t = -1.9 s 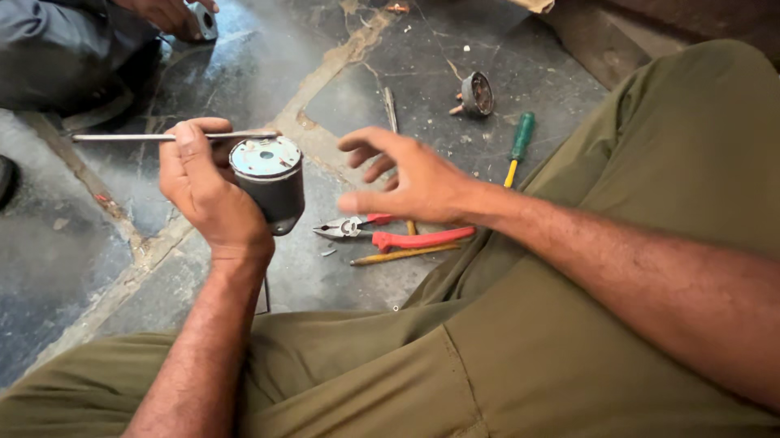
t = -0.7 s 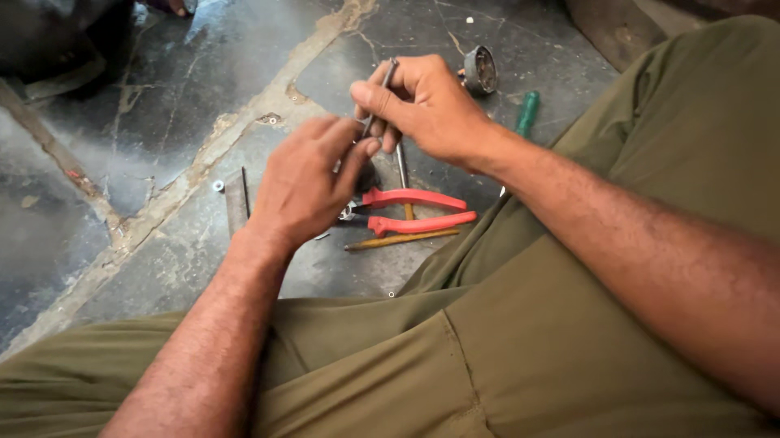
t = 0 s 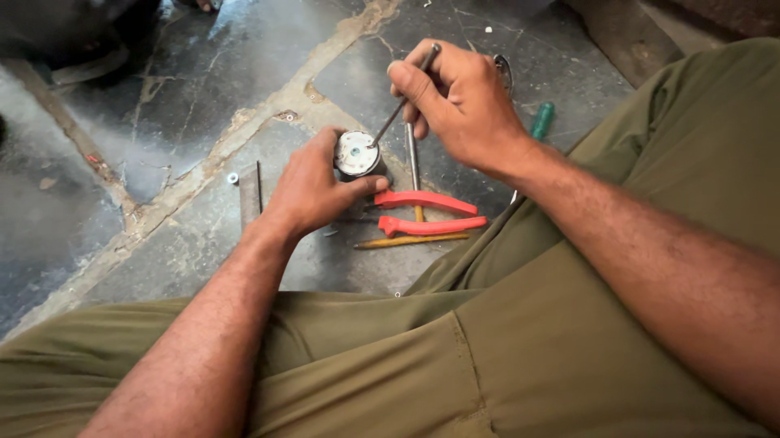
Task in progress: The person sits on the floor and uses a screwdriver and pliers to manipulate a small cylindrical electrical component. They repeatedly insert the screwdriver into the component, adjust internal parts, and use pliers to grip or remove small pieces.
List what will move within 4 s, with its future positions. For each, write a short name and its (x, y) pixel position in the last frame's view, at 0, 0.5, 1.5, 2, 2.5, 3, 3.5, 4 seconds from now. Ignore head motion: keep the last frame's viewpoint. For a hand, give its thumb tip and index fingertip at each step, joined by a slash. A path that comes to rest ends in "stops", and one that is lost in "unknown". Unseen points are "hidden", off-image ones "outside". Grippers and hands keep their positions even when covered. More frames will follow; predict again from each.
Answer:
black cylindrical component with silver top: (358, 158) (359, 163) (336, 157) (325, 173) (319, 168) (329, 156) (320, 162) (330, 176)
thin metal rod: (403, 97) (397, 128) (404, 188) stops
green-handled screwdriver: (539, 129) (539, 129) (533, 158) (461, 110) (343, 117) (350, 126) (242, 109) (262, 128)
left hand: (381, 185)/(347, 145) (388, 181)/(334, 154) (364, 179)/(321, 130) (345, 196)/(305, 148) (342, 191)/(301, 149) (359, 169)/(308, 139) (345, 185)/(304, 141) (344, 201)/(314, 153)
right hand: (395, 69)/(402, 93) (389, 128)/(388, 129) (517, 135)/(550, 125) (457, 87)/(474, 57) (358, 104)/(366, 84) (364, 125)/(370, 100) (273, 114)/(297, 87) (262, 101)/(273, 72)

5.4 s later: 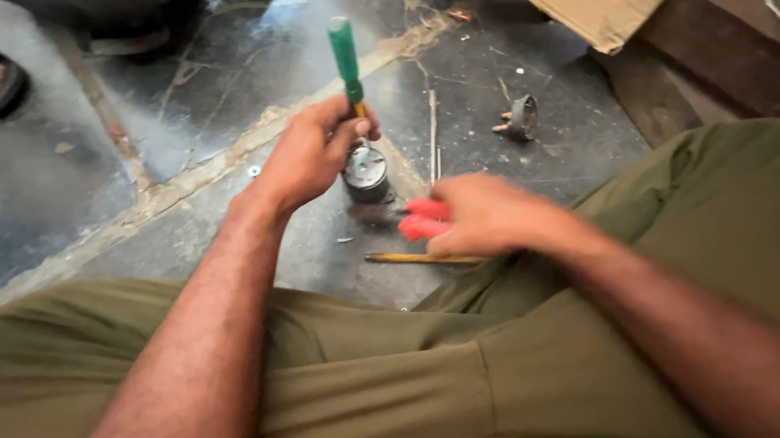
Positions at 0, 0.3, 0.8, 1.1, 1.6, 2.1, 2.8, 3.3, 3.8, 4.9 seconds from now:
black cylindrical component with silver top: (366, 174) (366, 174) (366, 174) (366, 174) (366, 174) (366, 174) (364, 185) (366, 180) (352, 179) (350, 176)
green-handled screwdriver: (355, 92) (357, 90) (353, 88) (354, 85) (350, 84) (350, 88) (356, 114) (394, 109) (410, 121) (373, 134)
red-handled pliers: (420, 219) (417, 194) (407, 124) (396, 41) (397, 36) (438, 195) stops
left hand: (363, 121)/(370, 124) (364, 123)/(370, 127) (361, 121)/(368, 128) (361, 122)/(367, 128) (354, 122)/(362, 128) (356, 126)/(364, 131) (364, 208)/(359, 153) (373, 207)/(375, 151) (365, 203)/(369, 152) (369, 209)/(362, 152)
right hand: (438, 246)/(447, 212) (501, 116)/(489, 77) (423, 77)/(411, 29) (421, 81)/(404, 29) (419, 102)/(414, 42) (435, 183)/(452, 100) (377, 118)/(366, 102) (403, 130)/(390, 125) (416, 138)/(401, 127) (385, 133)/(375, 122)

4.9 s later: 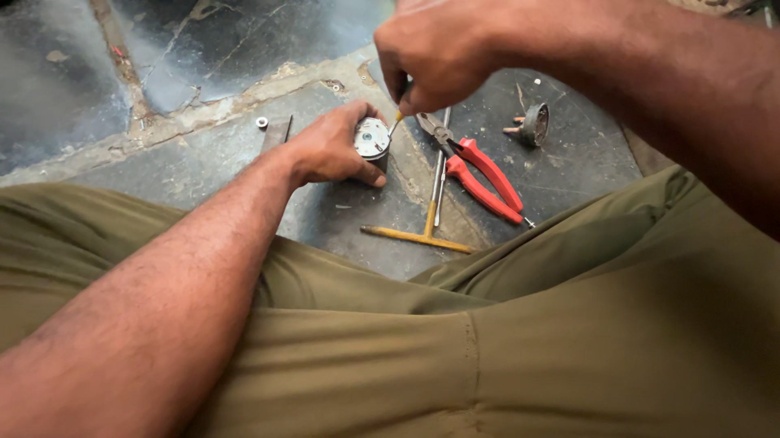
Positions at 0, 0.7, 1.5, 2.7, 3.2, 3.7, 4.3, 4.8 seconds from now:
green-handled screwdriver: (402, 107) (374, 71) (380, 74) (366, 84) (366, 90) (356, 83) (358, 77) (376, 86)
red-handled pliers: (472, 167) (472, 167) (465, 161) (490, 115) (436, 11) outside (479, 143) hidden
left hand: (379, 184)/(382, 127) (380, 108)/(381, 99) (388, 119)/(392, 111) (380, 121)/(384, 122) (383, 131)/(385, 128) (372, 122)/(375, 118) (382, 112)/(381, 109) (387, 119)/(383, 113)
right hand: (415, 108)/(406, 97) (378, 98)/(410, 93) (443, 192)/(462, 145) (470, 104)/(463, 99) (435, 59)/outside (460, 65)/outside (458, 176)/(482, 130) (472, 17)/outside

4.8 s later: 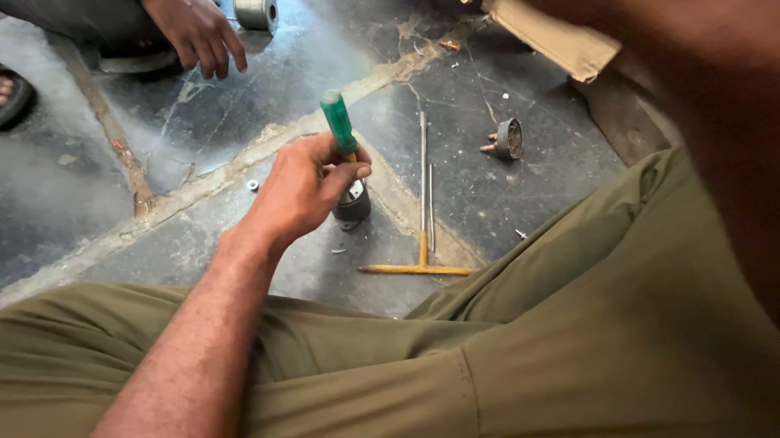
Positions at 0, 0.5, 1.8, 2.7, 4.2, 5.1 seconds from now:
black cylindrical component with silver top: (352, 202) (352, 202) (352, 202) (360, 193) (328, 192) (336, 194)
green-handled screwdriver: (346, 142) (346, 147) (357, 147) (362, 177) (446, 204) (444, 219)
left hand: (362, 170)/(358, 164) (360, 171)/(358, 164) (368, 178)/(363, 167) (379, 220)/(371, 158) (338, 228)/(310, 163) (357, 211)/(321, 169)
right hand: (410, 79)/(404, 23) (408, 49)/(395, 21) (401, 179)/(423, 110) (362, 159)/(356, 139) (439, 215)/(438, 183) (433, 235)/(437, 201)

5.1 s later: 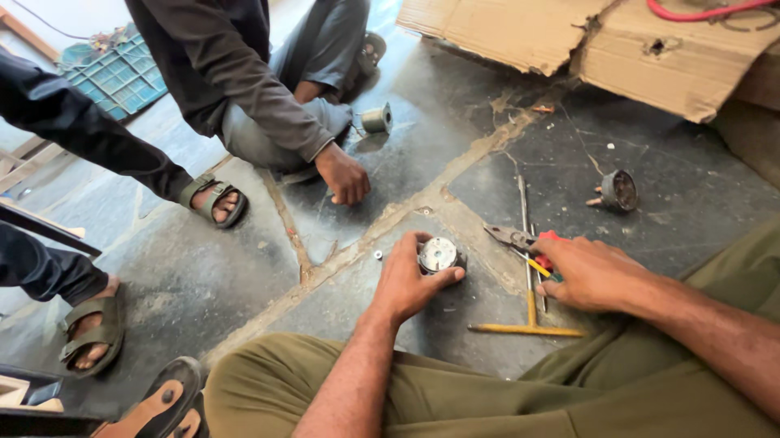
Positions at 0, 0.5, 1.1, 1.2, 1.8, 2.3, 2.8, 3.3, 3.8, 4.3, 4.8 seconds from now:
black cylindrical component with silver top: (440, 259) (440, 261) (441, 262) (445, 262) (454, 267) (455, 264) (440, 258) (436, 264) stops
green-handled screwdriver: (550, 275) (547, 276) (546, 278) (546, 277) (543, 277) (543, 274) (533, 245) (552, 225) (567, 219) (556, 218) (546, 226)
left hand: (459, 274)/(425, 238) (459, 275)/(423, 241) (456, 278)/(427, 245) (453, 278)/(439, 255) (449, 270)/(447, 267) (447, 273)/(448, 268) (455, 260)/(425, 231) (456, 268)/(429, 245) (450, 282)/(419, 240) (435, 285)/(412, 263) (431, 282)/(421, 267)
right hand: (539, 292)/(540, 256) (538, 292)/(539, 253) (536, 294)/(538, 256) (537, 293)/(538, 255) (536, 293)/(539, 257) (536, 291)/(535, 254) (527, 257)/(530, 234) (543, 224)/(532, 230) (559, 213)/(553, 222) (537, 216)/(534, 226) (528, 227)/(528, 234)

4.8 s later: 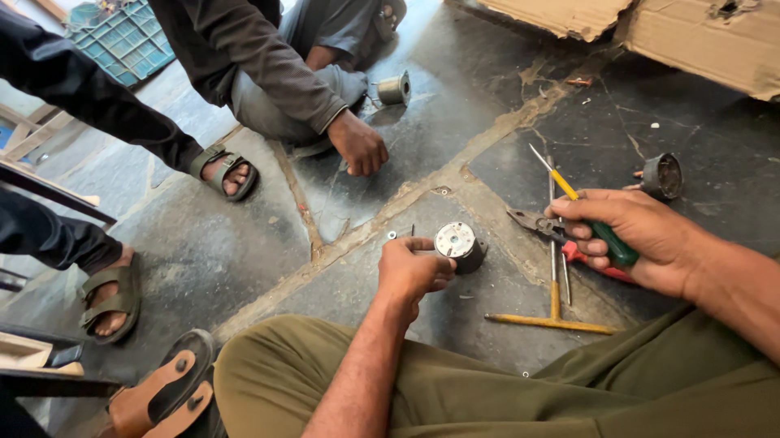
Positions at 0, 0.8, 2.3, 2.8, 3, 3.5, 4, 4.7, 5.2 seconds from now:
green-handled screwdriver: (583, 208) (583, 212) (575, 221) (578, 218) (580, 219) (585, 215) (584, 216) (585, 218) (548, 249)
left hand: (450, 264)/(439, 247) (445, 262)/(439, 250) (441, 257)/(436, 256) (439, 255)/(436, 243) (435, 250)/(432, 239) (447, 269)/(441, 245) (440, 265)/(444, 256) stops
right hand: (562, 209)/(561, 216) (559, 212)/(566, 222) (556, 223)/(554, 233) (558, 221)/(556, 231) (557, 222)/(555, 231) (563, 215)/(574, 226) (562, 217)/(570, 230) (562, 217)/(571, 232) (537, 265)/(539, 252)

